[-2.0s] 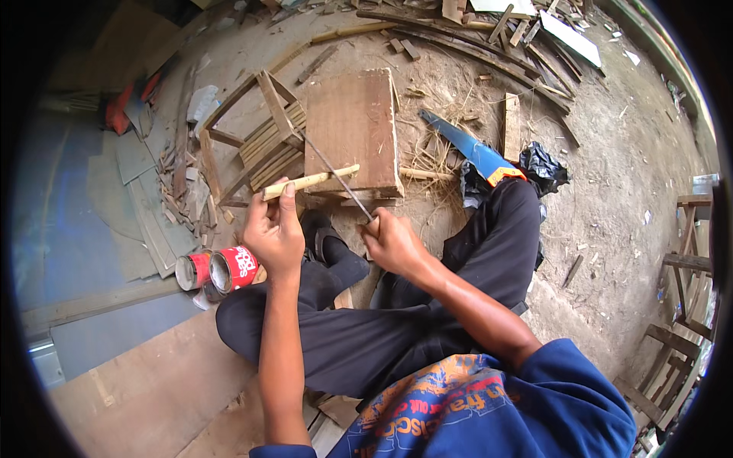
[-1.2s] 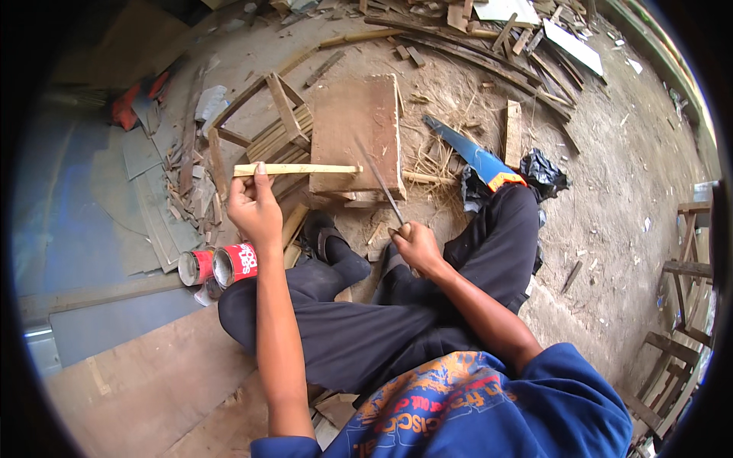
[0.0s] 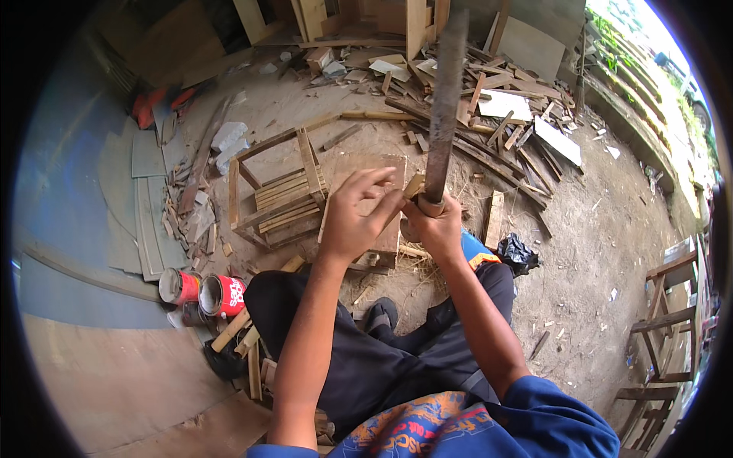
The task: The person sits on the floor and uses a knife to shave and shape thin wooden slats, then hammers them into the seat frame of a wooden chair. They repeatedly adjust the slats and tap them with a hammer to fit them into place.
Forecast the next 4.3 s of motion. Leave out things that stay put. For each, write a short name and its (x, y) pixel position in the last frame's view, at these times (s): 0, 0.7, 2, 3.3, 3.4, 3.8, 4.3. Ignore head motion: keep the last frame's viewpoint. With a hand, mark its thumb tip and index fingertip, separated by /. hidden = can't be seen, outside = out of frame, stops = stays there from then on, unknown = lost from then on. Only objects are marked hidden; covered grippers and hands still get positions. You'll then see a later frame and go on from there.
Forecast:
thin bamboo slat: (412, 185) (361, 204) (355, 210) (356, 223) (354, 223) (349, 214) (348, 219)
machete with wooden handle: (442, 132) (373, 166) (363, 193) (346, 214) (357, 225) (372, 237) (321, 209)
left hand: (393, 188)/(392, 175) (345, 171)/(340, 165) (333, 201)/(329, 192) (328, 220)/(326, 210) (326, 219)/(323, 208) (323, 203)/(317, 191) (318, 216)/(313, 202)
right hand: (400, 203)/(406, 197) (377, 232)/(386, 225) (377, 270)/(384, 263) (370, 277)/(383, 273) (376, 275)/(388, 272) (382, 275)/(391, 275) (344, 273)/(355, 261)

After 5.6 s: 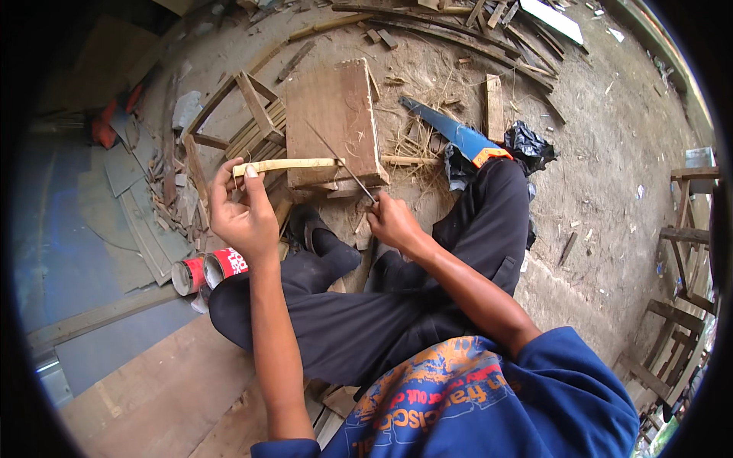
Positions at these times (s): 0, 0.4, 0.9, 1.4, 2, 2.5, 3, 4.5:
thin bamboo slat: (289, 164) (289, 155) (290, 157) (289, 158) (287, 155) (291, 158) (276, 156) (283, 163)
machete with wooden handle: (346, 167) (323, 161) (290, 159) (324, 167) (351, 167) (358, 172) (361, 172) (329, 160)
left hand: (251, 169)/(239, 158) (249, 160)/(239, 149) (253, 165)/(242, 155) (250, 165)/(240, 155) (247, 158)/(241, 151) (262, 164)/(253, 155) (233, 149)/(227, 164) (260, 158)/(250, 162)
right hand: (370, 214)/(379, 207) (348, 214)/(357, 207) (336, 220)/(345, 210) (357, 214)/(366, 208) (372, 212)/(381, 208) (387, 218)/(396, 214) (378, 223)/(392, 227) (362, 209)/(367, 198)

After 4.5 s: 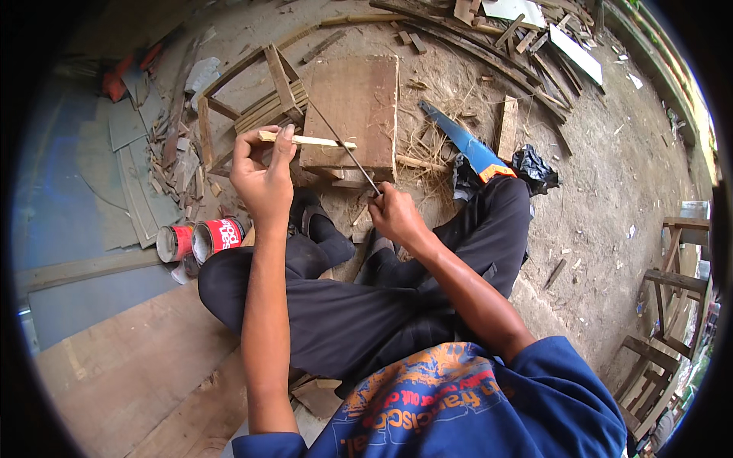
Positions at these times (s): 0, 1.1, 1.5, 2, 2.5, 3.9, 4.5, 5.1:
thin bamboo slat: (309, 140) (307, 137) (302, 143) (282, 132) (226, 115) (296, 129) (318, 166) (319, 151)
machete with wooden handle: (347, 150) (371, 166) (364, 163) (417, 170) (380, 177) (473, 126) (405, 132) (429, 140)
left hand: (287, 130)/(276, 133) (284, 126)/(275, 129) (273, 135)/(265, 135) (232, 127)/(228, 128) (170, 130)/(167, 132) (201, 127)/(221, 115) (216, 125)/(225, 133) (187, 138)/(210, 145)
right hand: (371, 204)/(378, 195) (391, 213)/(401, 209) (385, 213)/(394, 210) (420, 201)/(430, 204) (396, 204)/(405, 203) (444, 139)/(447, 138) (405, 179)/(400, 160) (407, 210)/(413, 177)

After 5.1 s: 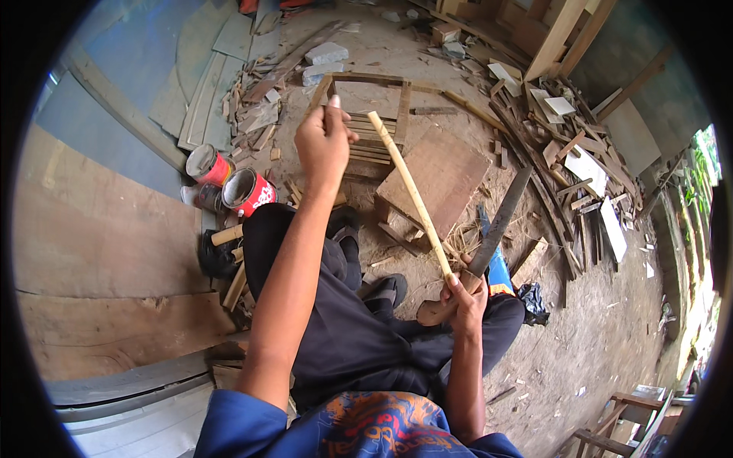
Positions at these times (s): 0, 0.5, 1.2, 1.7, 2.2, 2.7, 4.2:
thin bamboo slat: (412, 192) (414, 192) (429, 161) (400, 167) (323, 97) hidden (366, 230)
machete with wooden handle: (493, 237) (497, 250) (556, 232) (553, 191) (538, 175) (484, 184) (413, 213)
small wooden stool with plywood top: (435, 180) (435, 180) (435, 180) (435, 180) (435, 180) (436, 193) (474, 138)
left hand: (344, 101)/(351, 121) (383, 129)/(420, 138) (338, 96)/(381, 117) (314, 113)/(340, 121) (329, 49)/(330, 72) (383, 221)/(380, 202) (339, 197)/(353, 202)
right hand: (449, 277)/(463, 256) (449, 276)/(462, 260) (506, 251)/(520, 237) (486, 236)/(504, 210) (504, 209)/(523, 208) (457, 224)/(471, 224) (432, 252)/(441, 231)

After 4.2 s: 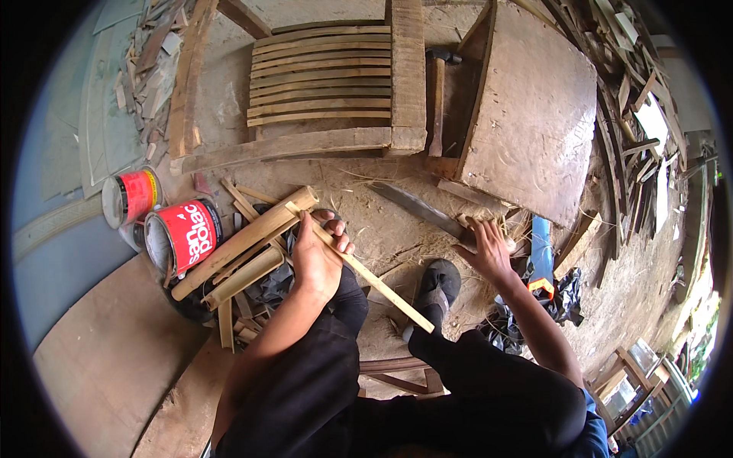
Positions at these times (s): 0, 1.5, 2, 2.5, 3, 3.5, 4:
thin bamboo slat: (361, 269) (348, 243) (332, 204) (361, 223) (378, 231) (469, 213) (500, 199)
machete with wooden handle: (435, 218) (394, 222) stops
wooden chair frame with slats: (312, 74) (312, 74) (312, 74) (312, 74) (312, 74) (304, 94) (316, 107)
left hand: (303, 212)/(328, 217) (298, 228)/(303, 220) (269, 200)/(273, 196) (300, 206)/(305, 201) (246, 185)/(266, 177) (231, 158)/(247, 169) (221, 235)/(267, 218)
right hand: (460, 246)/(475, 215) (441, 151)/(454, 127) (451, 149)/(466, 134) (444, 232)/(437, 231) (469, 258)/(464, 266) (537, 246)/(525, 255) (551, 253)/(543, 259)

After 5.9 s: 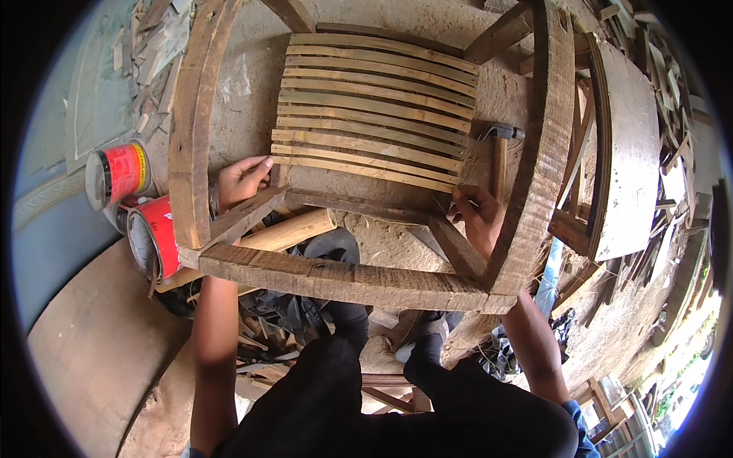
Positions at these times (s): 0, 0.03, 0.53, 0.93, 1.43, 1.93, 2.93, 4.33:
thin bamboo slat: (364, 171) (364, 171) (361, 166) (363, 165) (363, 166) (363, 165) hidden (462, 174)
claw hammer with wooden handle: (498, 166) (498, 166) (498, 166) (498, 166) (498, 166) (498, 166) hidden (505, 194)
left hand: (269, 158)/(271, 158) (269, 159)/(271, 159) (272, 155)/(272, 156) (272, 154)/(273, 156) (271, 154)/(273, 156) (271, 154)/(276, 158) (264, 127)/(261, 124) (229, 199)/(231, 198)
right hand: (457, 190)/(453, 190) (457, 191)/(453, 191) (457, 188)/(453, 188) (457, 188)/(454, 188) (458, 188)/(457, 186) (457, 187)/(458, 187) (451, 160)/(450, 152) (492, 250)/(488, 249)

